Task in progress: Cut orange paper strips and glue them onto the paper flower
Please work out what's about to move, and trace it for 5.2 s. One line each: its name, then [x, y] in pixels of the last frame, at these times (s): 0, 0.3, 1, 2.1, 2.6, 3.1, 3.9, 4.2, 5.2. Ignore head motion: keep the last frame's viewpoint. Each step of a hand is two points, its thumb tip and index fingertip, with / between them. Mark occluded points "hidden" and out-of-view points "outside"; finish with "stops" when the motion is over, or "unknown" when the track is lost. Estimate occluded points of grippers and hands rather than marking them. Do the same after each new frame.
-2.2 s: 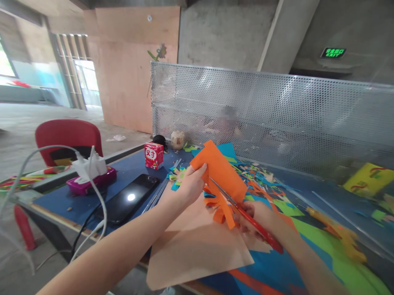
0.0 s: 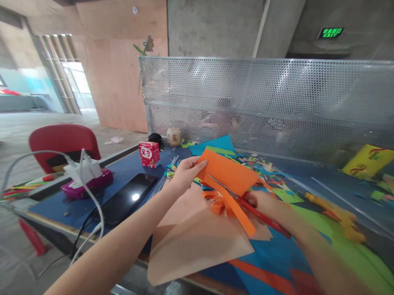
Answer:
orange paper sheet: [227, 171] [228, 171] [234, 163] [231, 172] [230, 177] [231, 176] [230, 166] [205, 154] [231, 145]
red-handled scissors: [245, 204] [245, 204] [246, 205] [245, 206] [244, 205] [244, 204] [249, 205] [252, 203] [278, 172]
left hand: [209, 161]/[213, 158] [210, 163]/[215, 160] [215, 166]/[219, 165] [215, 163]/[219, 164] [218, 164]/[222, 168] [220, 164]/[224, 168] [218, 154]/[221, 155] [190, 146]/[192, 145] [208, 157]/[212, 156]

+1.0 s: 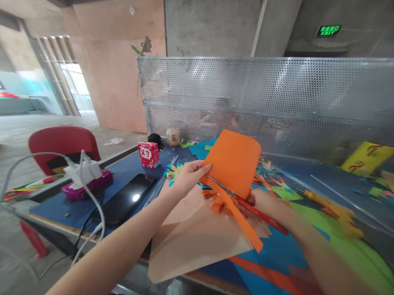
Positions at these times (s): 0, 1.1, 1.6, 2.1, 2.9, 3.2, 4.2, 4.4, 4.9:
orange paper sheet: [233, 161] [229, 171] [228, 176] [230, 175] [229, 165] [204, 153] [229, 144] [239, 143] [229, 145]
red-handled scissors: [244, 203] [244, 205] [243, 204] [243, 203] [247, 203] [251, 201] [276, 170] [278, 170] [281, 166]
left hand: [213, 165]/[217, 164] [213, 163]/[218, 163] [216, 163]/[220, 167] [219, 163]/[223, 167] [216, 154]/[219, 155] [189, 145]/[191, 145] [207, 156]/[210, 155] [209, 159]/[212, 159] [207, 158]/[207, 156]

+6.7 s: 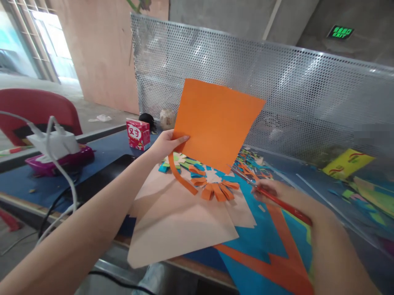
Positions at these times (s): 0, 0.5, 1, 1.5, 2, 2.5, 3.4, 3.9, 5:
orange paper sheet: [215, 123] [221, 129] stops
left hand: [190, 137]/[190, 135] [195, 141]/[195, 139] [196, 140]/[195, 139] [195, 141]/[195, 139] [195, 141]/[195, 139] [194, 141]/[195, 139] [194, 142]/[195, 139] [195, 142]/[195, 139] [197, 143]/[197, 141]
right hand: [255, 196]/[254, 196] [254, 205]/[252, 200] [254, 208]/[252, 202] [254, 203]/[253, 202] [252, 203]/[252, 201] [253, 201]/[252, 201] [254, 201]/[253, 201] [254, 196]/[256, 204] [251, 196]/[257, 204]

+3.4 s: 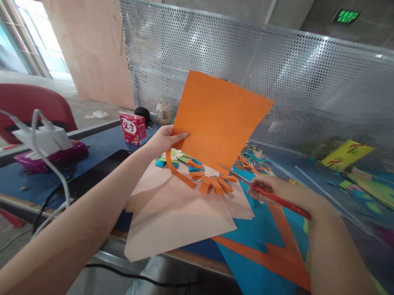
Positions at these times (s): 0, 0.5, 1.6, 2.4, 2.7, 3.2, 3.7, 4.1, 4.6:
orange paper sheet: [216, 120] [216, 120] [218, 121] [223, 121] [223, 121] [225, 122] [222, 121] [225, 123] [227, 124]
red-handled scissors: [259, 189] [259, 190] [258, 189] [254, 190] [253, 189] [251, 189] [250, 188] [249, 187] [246, 186]
left hand: [190, 135]/[191, 132] [191, 135]/[191, 133] [193, 136]/[193, 135] [193, 138]/[194, 136] [194, 138]/[195, 136] [196, 139]/[197, 137] [195, 138]/[196, 136] [196, 139]/[197, 137] [198, 140]/[199, 139]
right hand: [251, 193]/[251, 194] [252, 189]/[254, 197] [249, 189]/[254, 196] [245, 187]/[257, 196] [245, 186]/[255, 196] [241, 193]/[254, 195] [243, 183]/[256, 194] [241, 190]/[253, 192] [239, 190]/[249, 192]

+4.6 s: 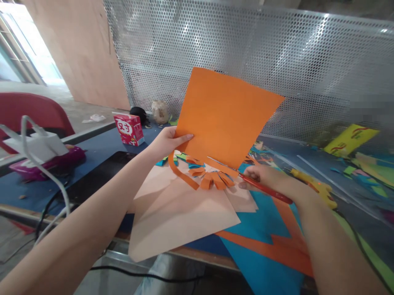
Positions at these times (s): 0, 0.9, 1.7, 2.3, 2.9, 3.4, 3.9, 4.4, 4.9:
orange paper sheet: [224, 116] [222, 111] [197, 100] [198, 94] [205, 108] [200, 103] [202, 108] [193, 105] [204, 106]
red-handled scissors: [247, 179] [246, 179] [240, 172] [250, 175] [250, 175] [248, 177] [246, 171] [246, 172] [248, 168]
left hand: [195, 136]/[197, 134] [194, 133]/[194, 131] [185, 127]/[184, 124] [181, 124]/[181, 121] [184, 127]/[185, 125] [188, 129]/[187, 126] [194, 135]/[192, 129] [190, 133]/[186, 125] [198, 136]/[194, 126]
right hand: [241, 184]/[251, 185] [239, 182]/[244, 184] [230, 176]/[235, 177] [239, 178]/[243, 175] [242, 179]/[244, 175] [238, 180]/[237, 175] [235, 175]/[237, 174] [235, 176]/[241, 178] [235, 172]/[241, 173]

